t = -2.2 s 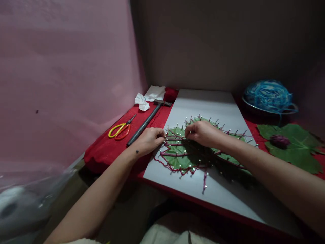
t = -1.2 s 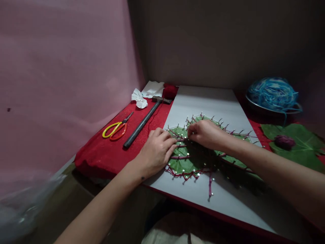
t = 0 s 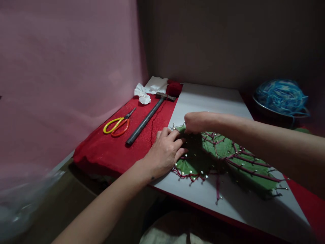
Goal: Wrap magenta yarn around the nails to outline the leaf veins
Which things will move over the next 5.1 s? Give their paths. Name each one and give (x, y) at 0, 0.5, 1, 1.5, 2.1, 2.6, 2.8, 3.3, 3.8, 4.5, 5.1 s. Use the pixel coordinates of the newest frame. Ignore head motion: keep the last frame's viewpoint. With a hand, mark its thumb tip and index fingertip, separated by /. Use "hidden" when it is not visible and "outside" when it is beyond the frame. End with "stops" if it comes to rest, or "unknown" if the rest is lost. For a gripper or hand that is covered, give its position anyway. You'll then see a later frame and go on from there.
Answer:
magenta yarn strand: (184, 133) (184, 134) (183, 133) (188, 131) (188, 137) (189, 136) (188, 137) (187, 137) (191, 138) (191, 138) (180, 126)
left hand: (187, 149)/(185, 145) (184, 148)/(184, 144) (185, 149)/(183, 146) (186, 149)/(185, 145) (185, 148)/(183, 145) (186, 148)/(187, 142) (186, 148)/(188, 141) (186, 148)/(188, 139) (189, 151)/(191, 137) (187, 152)/(189, 139) (177, 134)/(177, 127)

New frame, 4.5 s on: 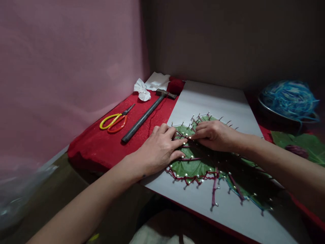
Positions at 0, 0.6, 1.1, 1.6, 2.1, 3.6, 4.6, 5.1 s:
magenta yarn strand: (189, 139) (179, 126) (174, 127) (180, 129) (184, 131) (182, 122) (185, 127) (194, 127)
left hand: (184, 154)/(187, 140) (174, 135)/(175, 126) (162, 130)/(173, 134) (162, 128)/(173, 130) (173, 134)/(183, 134) (178, 129)/(180, 133) (165, 130)/(164, 137) (169, 131)/(169, 138)
right hand: (198, 139)/(190, 144) (186, 126)/(184, 127) (178, 132)/(179, 134) (191, 129)/(191, 134) (187, 130)/(186, 132) (185, 119)/(184, 121) (199, 127)/(198, 129) (204, 128)/(204, 131)

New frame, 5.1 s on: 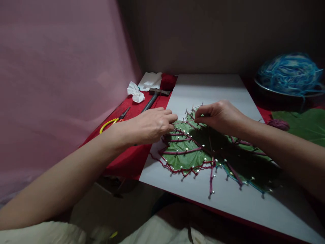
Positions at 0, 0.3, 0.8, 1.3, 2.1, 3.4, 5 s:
magenta yarn strand: (186, 120) (185, 119) (177, 121) (186, 119) (172, 122) (171, 127) (169, 129)
left hand: (162, 127)/(163, 134) (165, 121)/(165, 126) (163, 125)/(164, 128) (162, 125)/(165, 132) (170, 126)/(169, 129) (163, 131)/(163, 131) (161, 132)/(163, 132)
right hand: (196, 119)/(197, 123) (198, 119)/(199, 123) (191, 121)/(193, 125) (199, 116)/(200, 120) (178, 127)/(169, 125) (181, 125)/(177, 128) (181, 132)/(174, 136)

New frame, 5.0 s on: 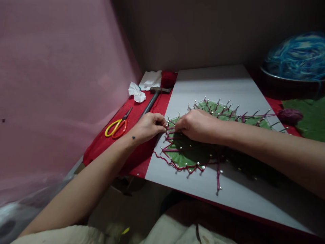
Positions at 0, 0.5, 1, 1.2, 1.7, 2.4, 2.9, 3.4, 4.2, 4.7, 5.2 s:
magenta yarn strand: (172, 127) (171, 128) (171, 129) (174, 128) (176, 128) (177, 126) (176, 126) (178, 123) (173, 119) (169, 116) (169, 121)
left hand: (164, 130)/(166, 130) (164, 129)/(167, 129) (164, 128)/(167, 130) (168, 128)/(167, 130) (167, 128)/(167, 130) (165, 128)/(169, 130) (165, 129)/(169, 130) (163, 129)/(176, 129) (169, 133)/(177, 132) stops
right hand: (184, 128)/(177, 133) (185, 129)/(176, 133) (185, 131)/(177, 136) (185, 126)/(180, 130) (190, 123)/(187, 127) (188, 122)/(187, 125) (185, 121)/(185, 122) (186, 119)/(183, 121) (176, 113)/(174, 116) (171, 110)/(171, 112) (173, 116)/(171, 121)

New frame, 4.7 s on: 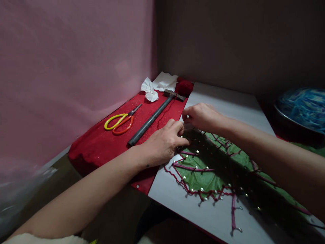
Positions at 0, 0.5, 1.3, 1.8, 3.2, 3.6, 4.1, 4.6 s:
magenta yarn strand: (185, 126) (185, 132) (183, 131) (187, 132) (184, 124) (187, 131) (190, 134) (192, 136)
left hand: (179, 142)/(189, 147) (176, 145)/(189, 146) (176, 131)/(182, 131) (174, 132)/(185, 134) unknown
right hand: (188, 120)/(185, 121) (190, 128)/(185, 132) (194, 133)/(185, 137) (199, 133)/(190, 137) (196, 121)/(187, 123) (201, 132)/(193, 136) (207, 139)/(200, 143) (211, 141)/(202, 145)

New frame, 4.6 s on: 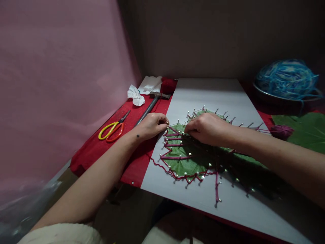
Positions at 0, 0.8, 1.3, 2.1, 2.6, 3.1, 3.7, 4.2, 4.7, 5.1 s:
magenta yarn strand: (177, 130) (185, 134) (193, 133) (248, 114) (243, 118) (239, 122) (236, 123) (234, 123) (225, 127) (199, 131)
left hand: (166, 126)/(168, 127) (177, 131)/(181, 133) (182, 133)/(180, 136) (183, 132)/(179, 135) (185, 132)/(181, 135) (184, 132)/(181, 136) (183, 131)/(180, 136) stops
right hand: (193, 131)/(187, 136) (197, 136)/(191, 140) (209, 136)/(202, 140) (308, 94)/(296, 96) (303, 100)/(296, 100) (293, 104)/(291, 102) (289, 107)/(286, 105) (286, 107)/(282, 105) unknown

